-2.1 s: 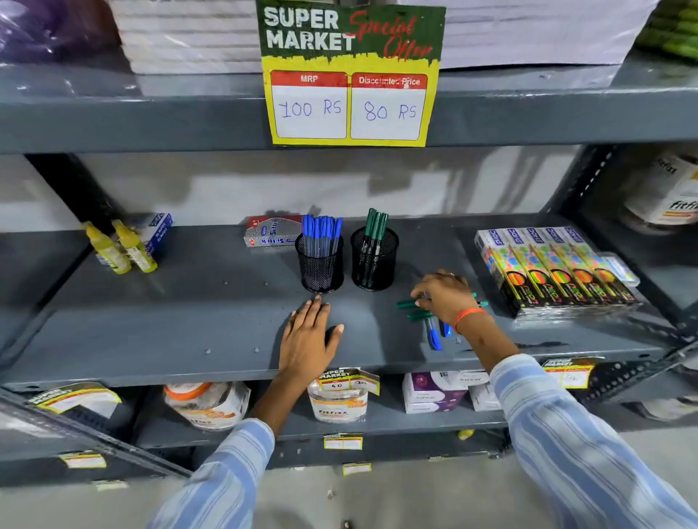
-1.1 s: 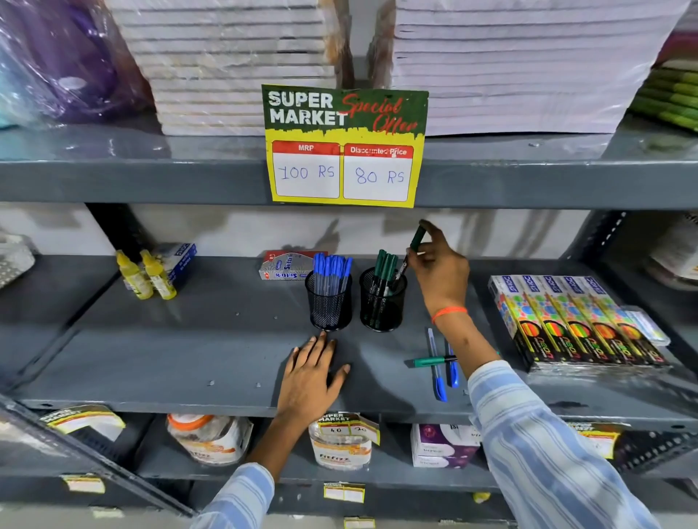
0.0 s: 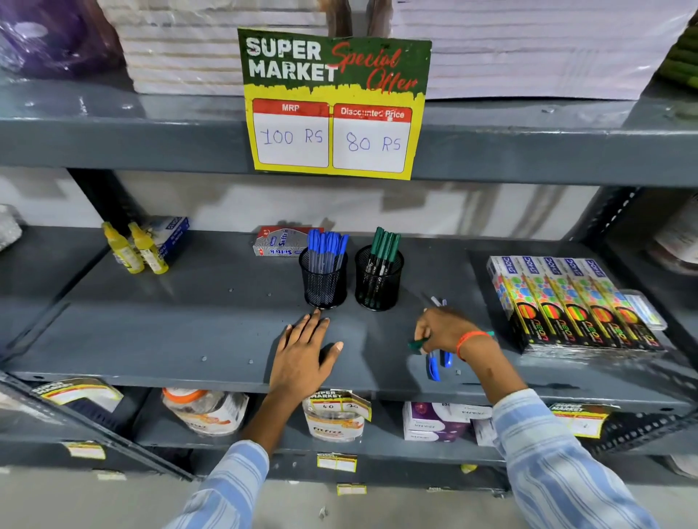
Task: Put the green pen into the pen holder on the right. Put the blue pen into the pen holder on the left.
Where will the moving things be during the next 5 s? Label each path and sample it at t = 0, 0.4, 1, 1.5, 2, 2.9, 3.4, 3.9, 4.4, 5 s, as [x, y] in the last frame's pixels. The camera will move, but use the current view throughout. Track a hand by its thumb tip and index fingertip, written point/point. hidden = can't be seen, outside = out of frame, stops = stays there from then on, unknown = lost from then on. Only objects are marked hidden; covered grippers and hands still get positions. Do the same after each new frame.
green pen: [445, 340] [419, 279] [400, 257] hidden hidden hidden hidden hidden hidden hidden
blue pen: [432, 358] [432, 358] [432, 358] [432, 358] [410, 338] [347, 244] [335, 254] hidden hidden hidden
blue pen: hidden hidden hidden hidden [448, 322] [448, 322] [448, 322] [448, 322] [454, 320] [416, 332]
left hand: [337, 341]/[325, 314] [337, 341]/[325, 315] [337, 340]/[326, 314] [336, 340]/[325, 315] [335, 339]/[325, 315] [315, 331]/[302, 310] stops
right hand: [426, 350]/[420, 341] [403, 263]/[408, 249] [400, 246]/[408, 234] [426, 315]/[419, 317] [411, 343]/[403, 339] [353, 244]/[356, 244] [338, 253]/[341, 255] [415, 314]/[421, 317] [462, 326]/[466, 324] [412, 324]/[417, 322]

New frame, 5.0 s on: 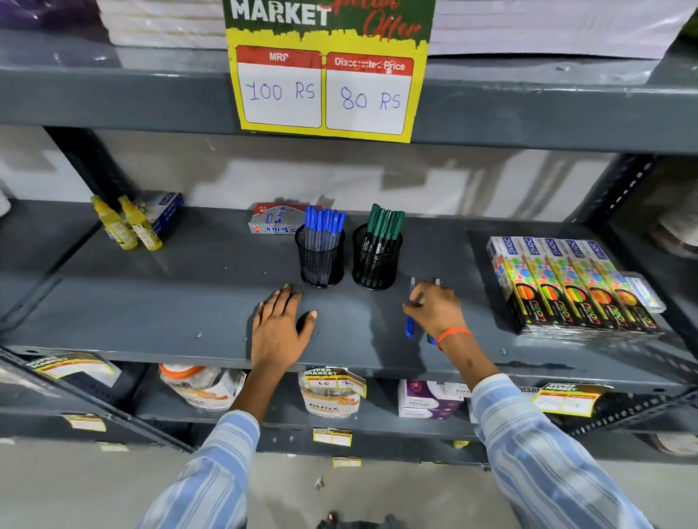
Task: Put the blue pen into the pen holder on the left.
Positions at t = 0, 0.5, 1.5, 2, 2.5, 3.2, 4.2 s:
blue pen: [434, 313] [434, 313] [434, 313] [434, 313] [434, 310] [352, 285] [324, 223]
blue pen: [411, 308] [391, 313] [322, 202] hidden hidden hidden hidden
right hand: [409, 304]/[414, 302] [405, 309]/[396, 303] [335, 232]/[335, 238] [355, 246]/[357, 250] [445, 306]/[430, 308] [361, 291]/[362, 289] [334, 235]/[341, 237]

